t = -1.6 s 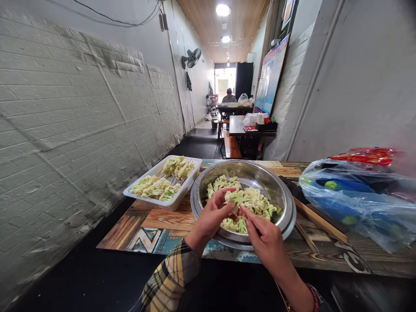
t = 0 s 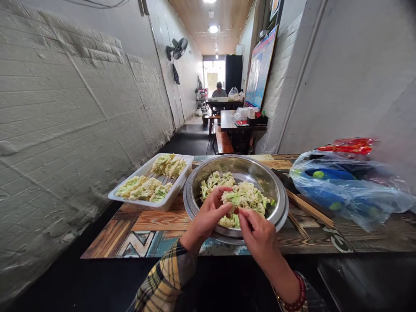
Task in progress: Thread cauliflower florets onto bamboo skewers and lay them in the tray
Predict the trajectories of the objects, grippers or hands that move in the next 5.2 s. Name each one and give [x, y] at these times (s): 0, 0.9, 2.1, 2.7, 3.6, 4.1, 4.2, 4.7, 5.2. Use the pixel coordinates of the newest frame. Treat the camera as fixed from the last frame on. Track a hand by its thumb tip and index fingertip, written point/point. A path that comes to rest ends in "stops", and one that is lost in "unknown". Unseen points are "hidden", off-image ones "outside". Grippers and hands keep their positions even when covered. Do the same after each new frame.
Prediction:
bamboo skewer: [254, 244] [251, 241] [250, 239] [253, 239] [249, 241] [249, 234] [249, 235] [253, 236] [270, 222]
green-stemmed cauliflower floret: [232, 199] [232, 203] [233, 201] [235, 201] [228, 203] [232, 198] [232, 198] [235, 200] [254, 189]
left hand: [234, 202]/[232, 192] [232, 201]/[230, 199] [229, 202]/[228, 200] [233, 204]/[232, 201] [226, 193]/[228, 196] [232, 195]/[231, 201] [231, 194]/[230, 199] [231, 194]/[230, 200] [229, 187]/[231, 185]
right hand: [242, 215]/[234, 212] [243, 217]/[236, 214] [241, 214]/[235, 214] [241, 210]/[238, 216] [238, 215]/[233, 214] [236, 205]/[234, 215] [235, 205]/[233, 215] [239, 207]/[235, 214] [258, 195]/[256, 204]

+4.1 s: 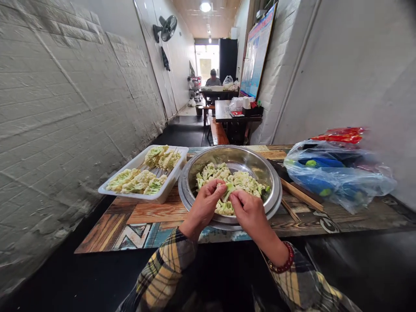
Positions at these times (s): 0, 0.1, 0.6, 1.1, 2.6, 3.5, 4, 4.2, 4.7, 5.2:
bamboo skewer: [246, 223] [246, 223] [249, 224] [266, 210] [268, 210] [251, 219] stops
green-stemmed cauliflower floret: [229, 189] [229, 189] [231, 191] [250, 179] [253, 182] [233, 196] stops
small pale cauliflower floret: hidden hidden hidden hidden [227, 179] [213, 180] stops
left hand: [229, 186]/[227, 192] [227, 185]/[226, 190] [228, 184]/[226, 191] [225, 177]/[227, 176] [229, 181]/[223, 178] [219, 182]/[214, 174] [219, 181]/[215, 181] [215, 179]/[210, 180] [214, 179]/[209, 180] [217, 182]/[212, 182]
right hand: [232, 195]/[230, 205] [232, 195]/[230, 205] [235, 197]/[232, 204] [255, 184]/[252, 193] [259, 188]/[255, 197] [238, 201]/[239, 212] stops

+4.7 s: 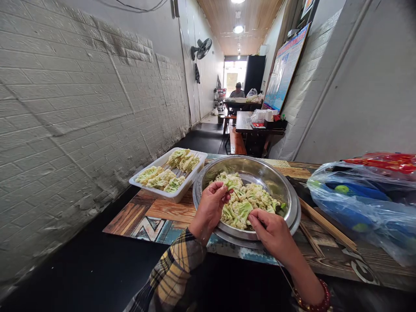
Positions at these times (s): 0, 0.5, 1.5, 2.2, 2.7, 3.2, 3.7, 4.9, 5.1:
bamboo skewer: [262, 237] [263, 237] [264, 239] [266, 236] [260, 238] [262, 236] [263, 237] [257, 245] [256, 247]
small pale cauliflower floret: [227, 188] [228, 190] [230, 195] [235, 193] [232, 191] [238, 190] [244, 192] [237, 199] [237, 199]
left hand: [230, 187]/[225, 186] [233, 190]/[228, 190] [234, 194]/[229, 195] [235, 190]/[239, 190] [235, 187]/[234, 194] [241, 188]/[237, 197] [247, 190]/[245, 196] [238, 200]/[236, 201] [239, 202]/[238, 204]
right hand: [250, 216]/[253, 229] [252, 215]/[252, 226] [253, 218]/[250, 224] [254, 213]/[252, 222] [249, 216]/[245, 219] [251, 215]/[246, 218] [254, 216]/[249, 223] [246, 214]/[243, 217] [246, 215]/[244, 221]

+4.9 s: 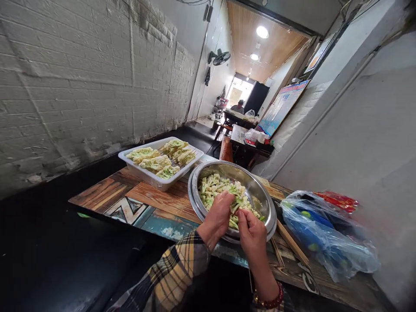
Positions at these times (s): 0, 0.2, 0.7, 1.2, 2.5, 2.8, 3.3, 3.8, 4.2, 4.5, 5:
bamboo skewer: [244, 241] [243, 242] [244, 241] [245, 242] [268, 230] [269, 229] [270, 227] [270, 228] [268, 230] [262, 233] [249, 233]
green-stemmed cauliflower floret: [239, 206] [238, 206] [237, 207] [235, 209] [261, 198] [264, 198] [264, 198] [263, 200] [260, 202] [251, 207] [237, 206]
small pale cauliflower floret: [235, 198] [235, 198] [233, 195] [233, 196] [262, 188] [265, 190] [265, 190] [263, 192] [260, 193] [250, 197] [234, 197]
small white cauliflower floret: hidden hidden hidden hidden hidden hidden [222, 185] [237, 182] [237, 190] [232, 186] [225, 182]
left hand: [237, 198]/[234, 198] [238, 200]/[236, 201] [234, 188]/[235, 192] [233, 187]/[233, 193] [237, 184]/[237, 184] [237, 176]/[236, 177] [222, 192]/[222, 195] [241, 182]/[236, 183] [240, 189]/[234, 187] [236, 187]/[232, 185] [230, 185]/[227, 178]
right hand: [240, 212]/[235, 215] [240, 213]/[235, 219] [239, 215]/[235, 224] [239, 218]/[234, 225] [264, 209]/[256, 213] [266, 209]/[258, 213] [267, 211]/[261, 214] [267, 211]/[259, 215] [264, 213]/[256, 218] [256, 215]/[250, 224] [244, 217]/[241, 229]

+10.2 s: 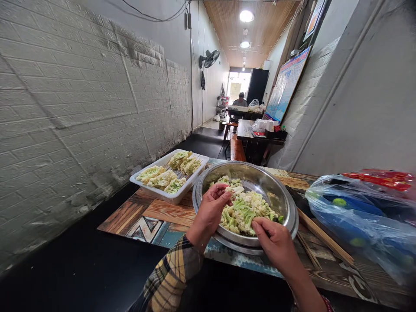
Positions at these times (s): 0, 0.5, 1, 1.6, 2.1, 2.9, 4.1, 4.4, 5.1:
bamboo skewer: [263, 241] [262, 242] [264, 241] [262, 244] [257, 244] [279, 236] [282, 234] [284, 226] [289, 224]
green-stemmed cauliflower floret: [246, 213] [245, 213] [247, 213] [246, 216] [242, 216] [266, 198] [270, 197] [273, 191] [278, 191]
small pale cauliflower floret: [240, 205] [240, 205] [242, 205] [241, 206] [237, 206] [263, 189] [268, 187] [272, 182] [277, 182]
small white cauliflower floret: [229, 192] [229, 190] [235, 194] [233, 196] [229, 195] [258, 181] [262, 180] [268, 177] [271, 175]
left hand: [233, 192]/[228, 188] [233, 192]/[229, 188] [239, 197]/[236, 192] [237, 194]/[238, 194] [234, 194]/[233, 198] [223, 184]/[228, 184] [231, 183]/[228, 180] [235, 178]/[233, 177] [235, 201]/[236, 203]
right hand: [254, 223]/[252, 234] [255, 223]/[250, 231] [255, 222]/[252, 234] [253, 224]/[251, 236] [250, 226]/[244, 227] [271, 215]/[264, 216] [277, 213]/[269, 213] [282, 204]/[273, 204] [284, 207]/[276, 207]

